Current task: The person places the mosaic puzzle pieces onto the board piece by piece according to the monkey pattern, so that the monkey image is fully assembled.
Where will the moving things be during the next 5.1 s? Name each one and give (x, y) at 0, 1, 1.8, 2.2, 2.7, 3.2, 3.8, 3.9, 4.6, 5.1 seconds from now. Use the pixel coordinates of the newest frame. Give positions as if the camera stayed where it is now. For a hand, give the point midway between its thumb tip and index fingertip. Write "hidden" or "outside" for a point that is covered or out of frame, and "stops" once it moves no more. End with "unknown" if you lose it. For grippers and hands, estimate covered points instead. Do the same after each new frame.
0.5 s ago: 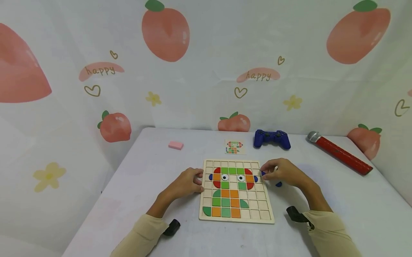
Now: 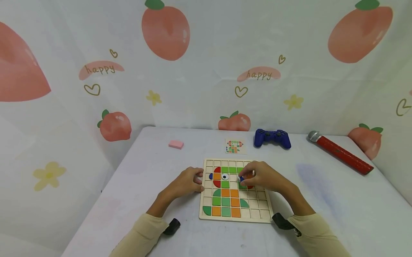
blue semicircle puzzle piece: (241, 179) (210, 197) (206, 201) stops
right hand: (238, 182) (205, 203) (202, 204) (202, 205) (220, 197) (250, 188) (272, 188) (274, 187) (281, 185) (280, 185)

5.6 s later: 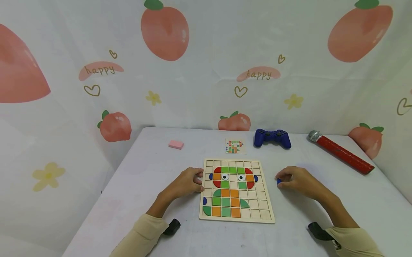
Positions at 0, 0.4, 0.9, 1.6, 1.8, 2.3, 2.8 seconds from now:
blue semicircle puzzle piece: (279, 181) (263, 181) (238, 183) (214, 190) (210, 191) (207, 191) (206, 192)
right hand: (276, 185) (259, 184) (234, 186) (209, 193) (205, 194) stops

